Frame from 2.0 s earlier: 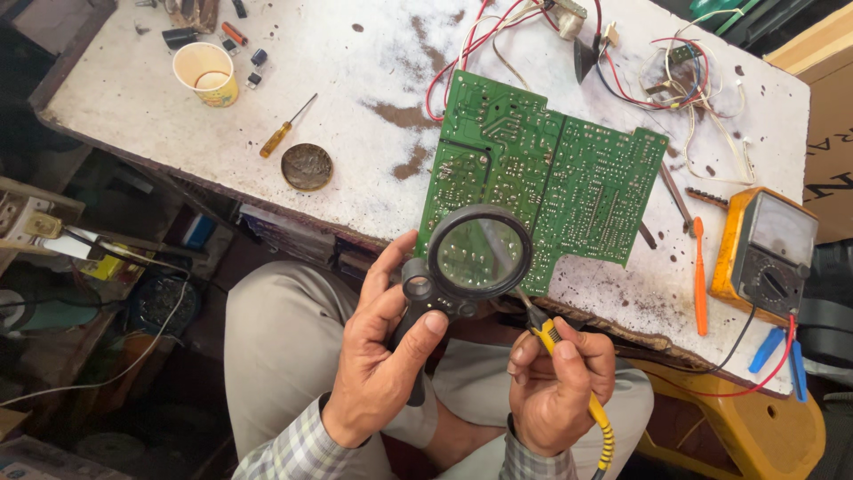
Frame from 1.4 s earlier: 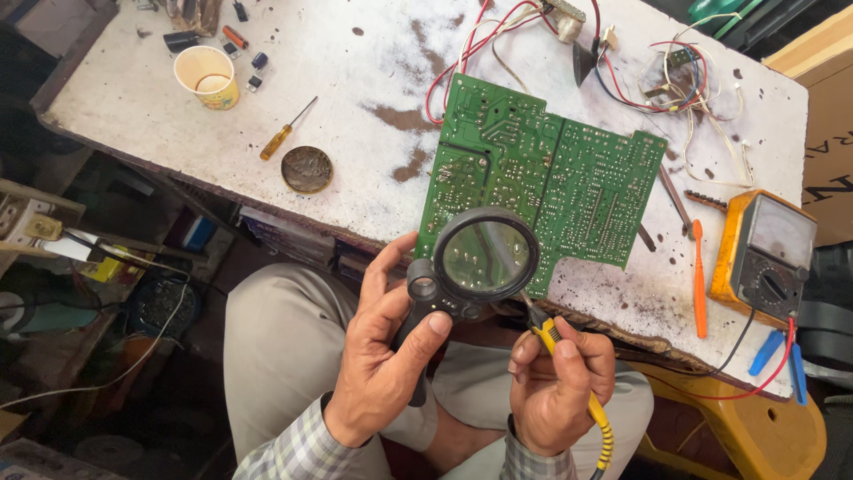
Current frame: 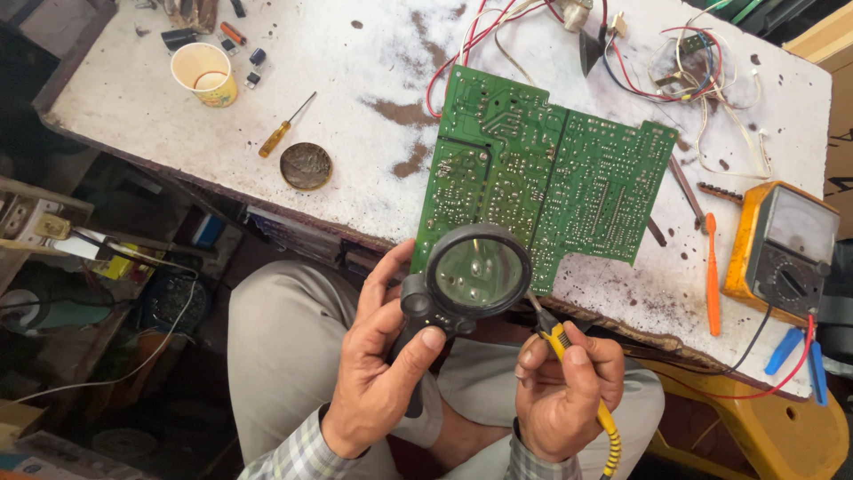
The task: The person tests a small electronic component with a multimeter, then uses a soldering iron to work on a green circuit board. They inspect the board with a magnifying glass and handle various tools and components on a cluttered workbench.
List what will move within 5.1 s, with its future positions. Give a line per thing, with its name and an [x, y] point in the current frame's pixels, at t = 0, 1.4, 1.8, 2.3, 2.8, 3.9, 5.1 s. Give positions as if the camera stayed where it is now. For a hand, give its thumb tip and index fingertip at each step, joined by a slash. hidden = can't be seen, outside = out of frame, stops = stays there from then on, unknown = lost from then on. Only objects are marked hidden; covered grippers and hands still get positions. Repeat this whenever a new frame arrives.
black magnifying glass: [453, 297] [430, 297] [233, 331] [293, 287] [441, 272] [443, 276] [442, 280]
yellow soldering iron: [558, 339] [668, 388] [386, 249] [444, 252] [563, 330] [536, 321] [673, 388]
left hand: [437, 334]/[449, 304] [417, 333]/[426, 298] [230, 361]/[254, 330] [282, 327]/[301, 296] [426, 314]/[440, 283] [429, 315]/[441, 274] [429, 313]/[432, 266]
right hand: [580, 353]/[571, 336] [701, 406]/[681, 372] [391, 248]/[386, 233] [458, 255]/[453, 230] [588, 339]/[576, 321] [559, 327]/[548, 308] [697, 394]/[681, 375]

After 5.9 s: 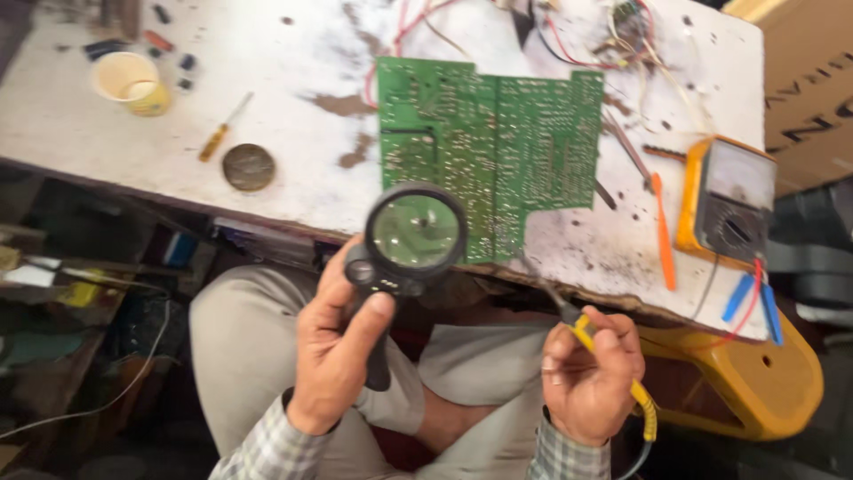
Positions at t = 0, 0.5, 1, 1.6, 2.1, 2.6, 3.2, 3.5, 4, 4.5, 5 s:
black magnifying glass: [397, 263] [390, 264] [388, 263] [389, 264] [389, 274] [396, 284] [420, 296] [430, 278] [460, 270] stops
yellow soldering iron: [584, 331] [479, 297] [475, 293] [478, 292] [560, 309] [633, 350] [639, 354] [647, 353] [655, 366] [645, 355] [616, 344]
left hand: [382, 302]/[386, 260] [378, 302]/[385, 260] [377, 302]/[384, 263] [377, 303]/[384, 261] [376, 310]/[386, 272] [386, 320]/[397, 286] [408, 332]/[419, 304] [419, 319]/[425, 289] [449, 306]/[449, 287] [447, 302]/[452, 276] [445, 308]/[448, 282]
right hand: [608, 337]/[592, 315] [492, 301]/[490, 280] [487, 295]/[485, 275] [492, 295]/[489, 277] [583, 313]/[566, 296] [660, 357]/[639, 344] [663, 358]/[642, 347] [675, 363]/[651, 348] [682, 380]/[662, 362] [669, 369]/[646, 350] [637, 355]/[621, 340]

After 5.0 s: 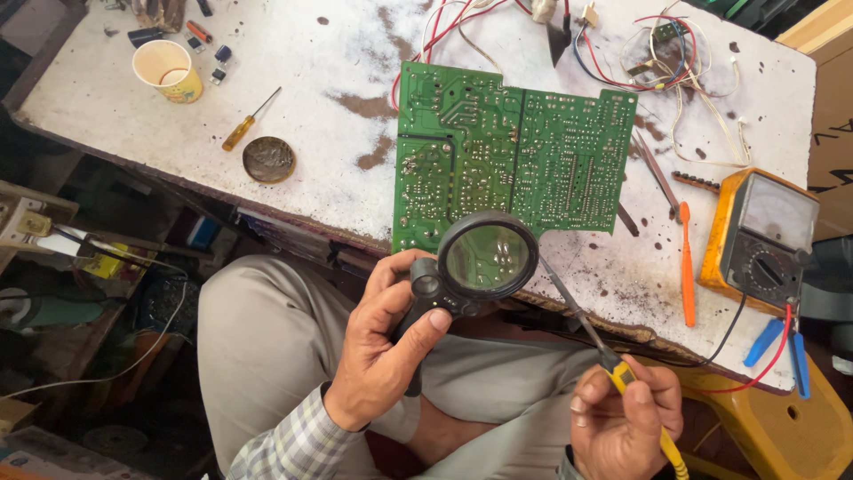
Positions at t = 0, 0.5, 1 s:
yellow soldering iron: [622, 377] [601, 372] [571, 365]
right hand: [644, 392]/[629, 373] [620, 385]/[607, 360] [588, 381]/[583, 355]

